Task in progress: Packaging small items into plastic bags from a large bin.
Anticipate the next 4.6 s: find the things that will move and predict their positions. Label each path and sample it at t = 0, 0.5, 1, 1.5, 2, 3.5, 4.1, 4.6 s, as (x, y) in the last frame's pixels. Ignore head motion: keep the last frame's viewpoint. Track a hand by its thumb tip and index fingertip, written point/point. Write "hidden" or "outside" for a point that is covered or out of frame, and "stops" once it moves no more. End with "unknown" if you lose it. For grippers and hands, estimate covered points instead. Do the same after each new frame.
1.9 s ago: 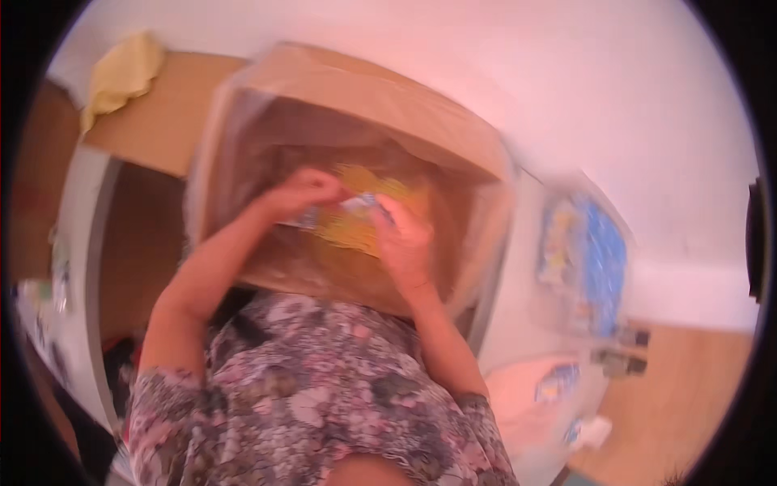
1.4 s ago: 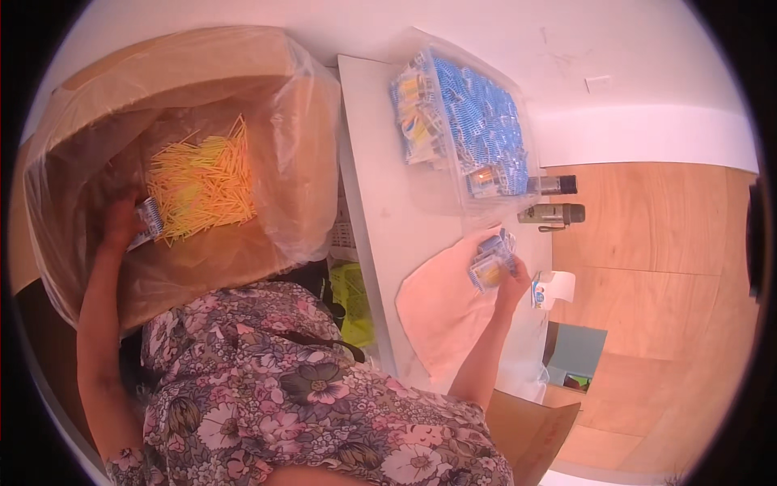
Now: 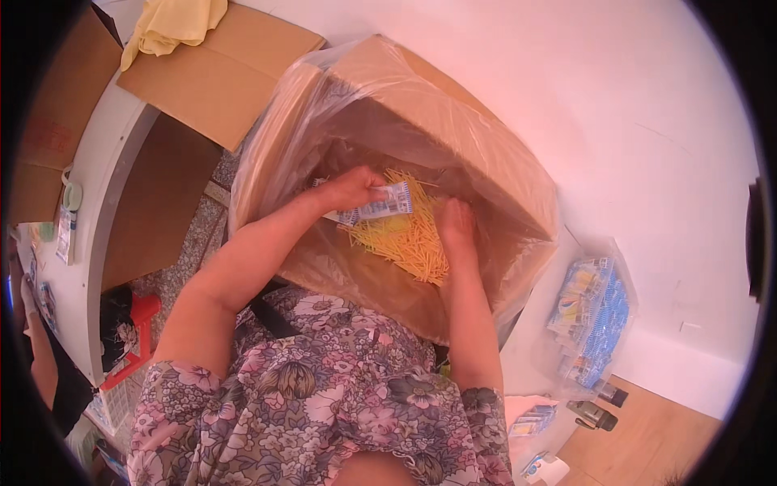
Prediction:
small blue-printed plastic bag: (387, 202) (394, 206) (395, 212) (407, 238) (413, 220) (541, 418) (524, 428) (524, 428)
small blue-printed plastic bag: hidden hidden hidden hidden hidden (334, 198) (348, 196) (384, 225)
bunch of yellow sticks: hidden hidden (452, 194) (420, 208) (452, 222) (542, 419) hidden hidden
left hand: (385, 199)/(386, 200) (391, 205)/(390, 205) (391, 213)/(394, 210) (401, 235)/(398, 234) (401, 219)/(401, 216) (328, 190)/(336, 179) (338, 188)/(347, 177) (384, 231)/(389, 224)
right hand: (440, 208)/(440, 210) (440, 211)/(442, 211) (447, 201)/(448, 199) (412, 207)/(412, 206) (452, 201)/(455, 212) (555, 426)/(557, 424) (562, 421)/(563, 419) (406, 228)/(412, 229)

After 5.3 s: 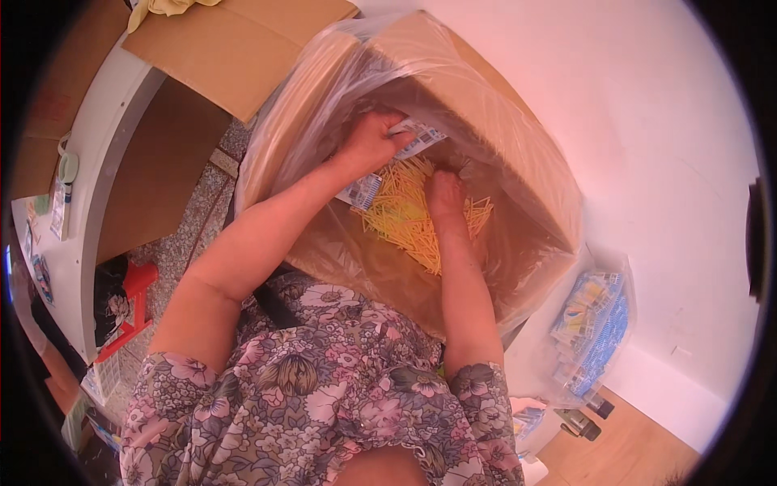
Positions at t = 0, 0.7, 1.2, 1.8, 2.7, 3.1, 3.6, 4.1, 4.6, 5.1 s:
small blue-printed plastic bag: (415, 137) (420, 146) (419, 149) (417, 233) (425, 236) (427, 218) (427, 210) (434, 217) (440, 235) (514, 430)
bunch of yellow sticks: hidden (474, 199) (476, 180) (449, 201) (456, 208) (479, 215) (454, 258) (470, 214) (440, 239) (517, 433)
left hand: (412, 137)/(417, 128) (411, 146)/(415, 137) (415, 154)/(420, 143) (419, 235)/(423, 232) (422, 238)/(430, 234) (428, 218)/(436, 213) (431, 211)/(432, 209) (433, 219)/(437, 217) (427, 205)/(424, 205) (334, 165)/(357, 143)
right hand: (428, 180)/(437, 179) (473, 186)/(467, 187) (480, 158)/(478, 161) (462, 183)/(448, 184) (441, 196)/(440, 199) (462, 206)/(464, 211) (449, 242)/(451, 250) (464, 193)/(469, 203) (462, 246)/(470, 238) (527, 437)/(532, 435)

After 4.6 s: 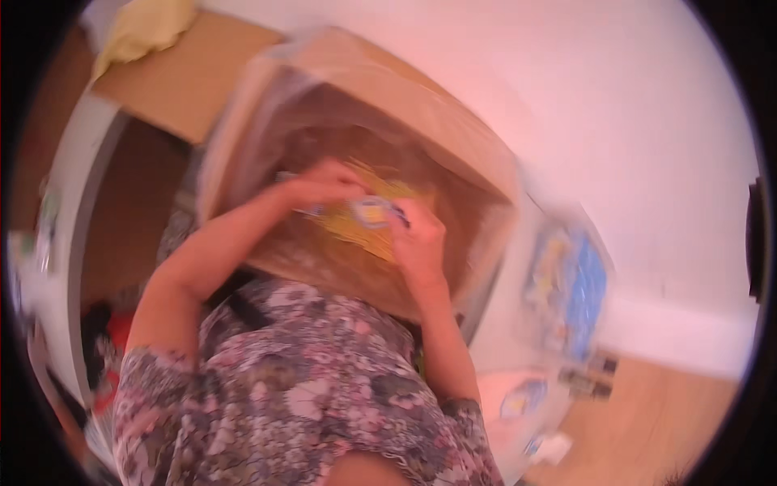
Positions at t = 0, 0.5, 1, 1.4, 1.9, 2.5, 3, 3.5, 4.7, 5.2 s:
small blue-printed plastic bag: (375, 213) (521, 398) (521, 391) stops
small blue-printed plastic bag: hidden (289, 185) (302, 194) (325, 197) (336, 197) (313, 185) (346, 205) (365, 224) (337, 248) (357, 218)
bunch of yellow sticks: (374, 214) (525, 399) hidden hidden hidden hidden hidden hidden hidden hidden
bunch of yellow sticks: hidden hidden hidden hidden hidden hidden (400, 182) (375, 183) (363, 222) (368, 182)
left hand: (360, 192)/(360, 195) (278, 184)/(294, 159) (295, 180)/(299, 173) (323, 191)/(329, 182) (332, 192)/(332, 186) (296, 174)/(298, 175) (339, 202)/(337, 199) (356, 220)/(358, 219) (338, 239)/(342, 233) (350, 213)/(352, 208)
right hand: (395, 215)/(402, 206) (537, 399)/(542, 396) (565, 355)/(571, 353) (378, 226)/(390, 208) (354, 198)/(354, 201) (406, 186)/(402, 188) (404, 186)/(402, 183) (364, 192)/(364, 187) (365, 169)/(370, 167) (378, 166)/(377, 168)

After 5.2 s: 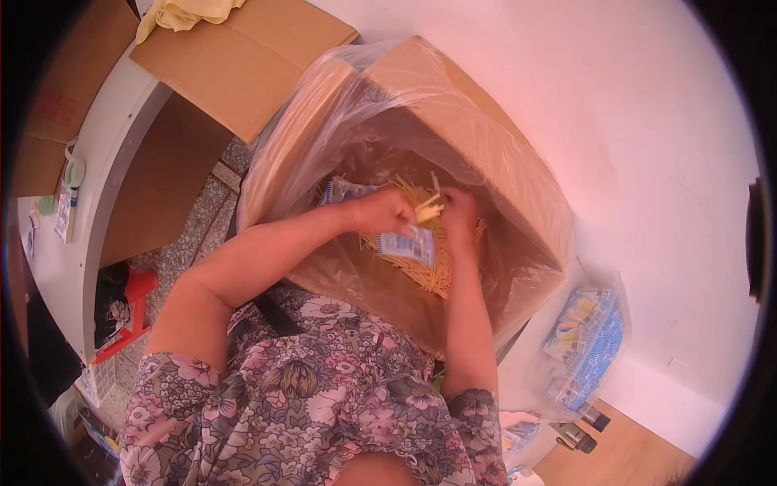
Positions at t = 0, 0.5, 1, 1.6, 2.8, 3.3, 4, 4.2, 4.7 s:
small blue-printed plastic bag: (408, 245) (411, 252) (418, 252) (424, 224) (417, 241) (426, 248) (427, 243) (443, 279) (521, 447)
bunch of yellow sticks: (427, 210) (433, 211) (456, 205) (425, 281) (433, 270) (467, 249) (443, 262) (436, 266) (518, 451)
left hand: (403, 240)/(406, 234) (413, 237)/(416, 232) (419, 234)/(424, 230) (424, 205)/(422, 208) (427, 230)/(425, 231) (420, 239)/(421, 234) (423, 225)/(424, 225) (414, 209)/(413, 208) (336, 181)/(348, 161)
right hand: (441, 195)/(439, 195) (432, 219)/(431, 225) (440, 199)/(446, 208) (422, 262)/(428, 270) (424, 250)/(426, 259) (466, 226)/(467, 243) (439, 233)/(448, 224) (460, 275)/(466, 265) (532, 453)/(537, 449)

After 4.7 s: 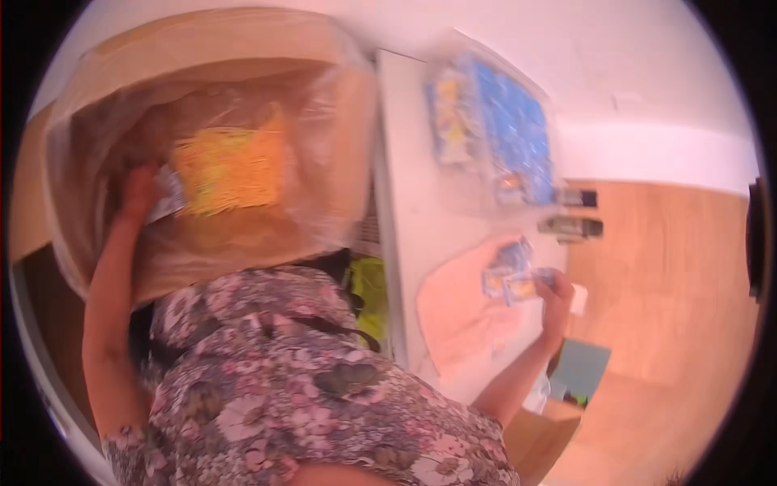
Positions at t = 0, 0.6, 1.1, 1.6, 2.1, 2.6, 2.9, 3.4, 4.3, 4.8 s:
small blue-printed plastic bag: (515, 286) (479, 304) stops
small blue-printed plastic bag: (168, 191) (178, 170) (166, 142) (184, 146) (209, 189) (228, 205) (219, 194) (209, 176) (212, 173) (221, 174)
bunch of yellow sticks: hidden hidden hidden hidden (242, 142) (218, 151) (248, 139) (260, 193) (243, 187) (255, 168)
left hand: (161, 193)/(156, 170) (172, 164)/(172, 157) (157, 138)/(155, 138) (173, 141)/(170, 142) (206, 180)/(208, 177) (225, 191)/(225, 189) (215, 184)/(220, 183) (202, 166)/(205, 168) (205, 164)/(210, 168) (209, 181)/(210, 175)
right hand: (537, 281)/(539, 274) (403, 235)/(406, 230) (237, 155)/(239, 156) (239, 169)/(237, 167) (236, 154)/(238, 150) (204, 155)/(214, 156) (228, 147)/(237, 148) (241, 183)/(249, 186) (229, 168)/(235, 176) (231, 154)/(246, 163)

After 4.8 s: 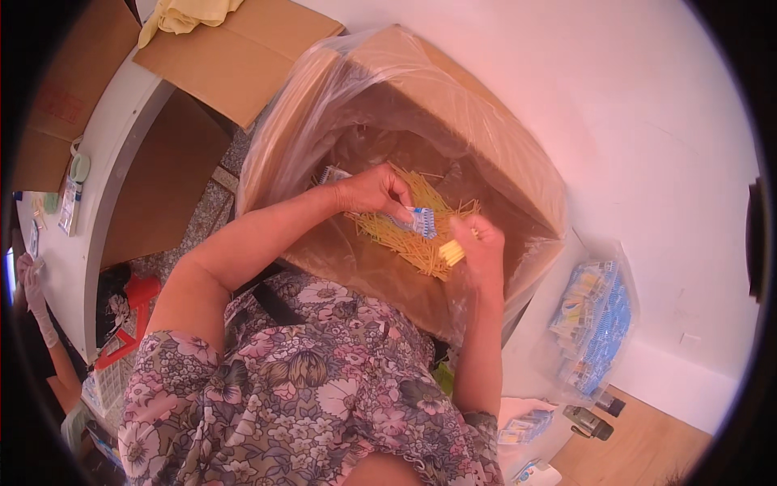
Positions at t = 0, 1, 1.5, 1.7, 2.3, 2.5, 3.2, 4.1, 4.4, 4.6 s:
small blue-printed plastic bag: (415, 221) (415, 222) (414, 221) (414, 220) (411, 220) (411, 206) (415, 207) (513, 335) (515, 418) (508, 440)
bunch of yellow sticks: (456, 248) (433, 222) (432, 221) (430, 218) (432, 218) (419, 204) (411, 207) hidden hidden hidden
right hand: (448, 223)/(452, 238) (439, 202)/(453, 190) (445, 197)/(453, 195) (447, 197)/(453, 195) (451, 205)/(466, 200) (475, 201)/(479, 202) (445, 205)/(455, 178) (506, 330)/(526, 321) (521, 421)/(533, 417) (517, 443)/(530, 447)

